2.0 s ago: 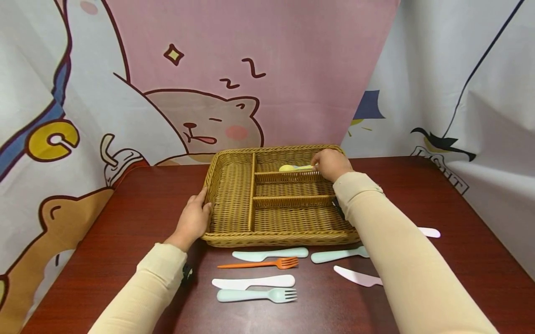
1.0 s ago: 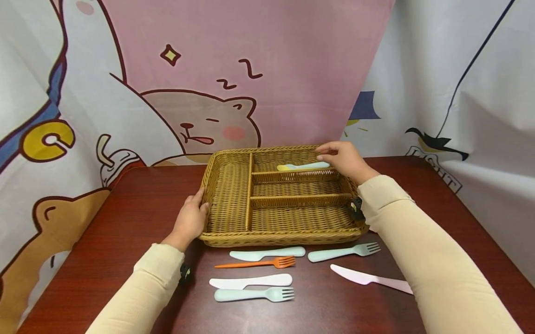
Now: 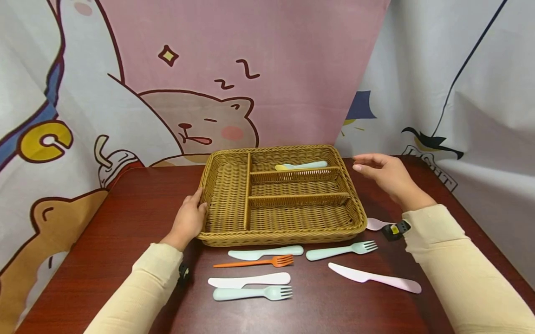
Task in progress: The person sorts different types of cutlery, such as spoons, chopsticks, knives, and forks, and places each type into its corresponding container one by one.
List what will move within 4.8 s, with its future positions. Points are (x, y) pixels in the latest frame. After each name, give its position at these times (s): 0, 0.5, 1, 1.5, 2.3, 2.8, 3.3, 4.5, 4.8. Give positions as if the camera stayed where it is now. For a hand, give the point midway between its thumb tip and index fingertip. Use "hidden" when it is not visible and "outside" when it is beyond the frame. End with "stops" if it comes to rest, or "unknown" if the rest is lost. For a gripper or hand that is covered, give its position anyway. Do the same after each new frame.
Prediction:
pale pink plastic spoon: (389, 225) (389, 225) (389, 225) (389, 225) (389, 225) (396, 226) (396, 223) (378, 184) (363, 173)
right hand: (360, 162) (382, 178) (401, 194) (408, 210) (408, 226) (408, 230) (408, 230) (390, 190) (376, 179)

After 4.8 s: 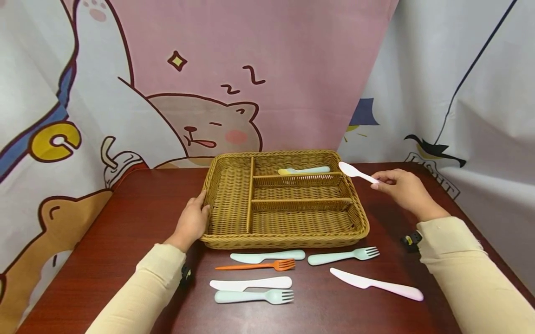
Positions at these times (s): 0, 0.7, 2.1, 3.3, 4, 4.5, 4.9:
pale pink plastic spoon: (365, 177) (338, 168) (304, 168) (302, 171) stops
right hand: (378, 184) (352, 174) (321, 170) (317, 171) (323, 162) (332, 155) (345, 156)

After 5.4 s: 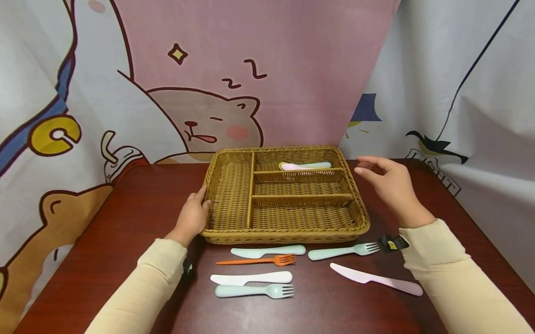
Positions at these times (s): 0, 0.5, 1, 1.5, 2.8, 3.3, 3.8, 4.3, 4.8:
right hand: (363, 163) (369, 182) (357, 204) (342, 227) (347, 256) (349, 259) (351, 260) (350, 259) (344, 251)

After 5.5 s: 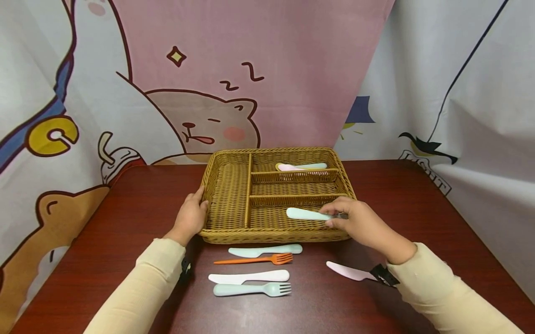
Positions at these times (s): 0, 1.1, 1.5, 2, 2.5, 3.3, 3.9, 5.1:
mint green plastic fork: (321, 217) (307, 202) (305, 207) (305, 213) (304, 218) stops
right hand: (330, 220) (315, 205) (312, 209) (312, 215) (311, 220) (305, 214) (292, 215) (265, 261)

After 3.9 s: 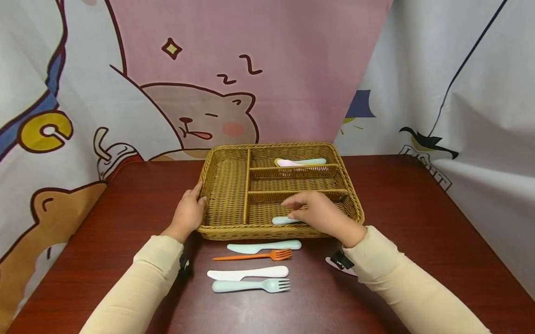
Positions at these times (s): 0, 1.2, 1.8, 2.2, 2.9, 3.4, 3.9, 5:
mint green plastic fork: (252, 285) (252, 285) (252, 285) (250, 285) (251, 286) (251, 286) (253, 280) (273, 243)
right hand: (291, 212) (264, 258) (255, 276) (253, 286) (254, 291) (256, 289) (260, 280) (282, 244)

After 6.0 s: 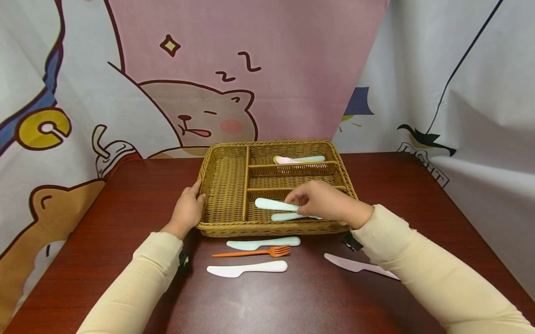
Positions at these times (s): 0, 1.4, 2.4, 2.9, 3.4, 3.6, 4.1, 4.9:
right hand: (298, 209) (308, 201) (305, 205) (299, 199) (291, 202) (287, 206) (276, 219) (264, 239)

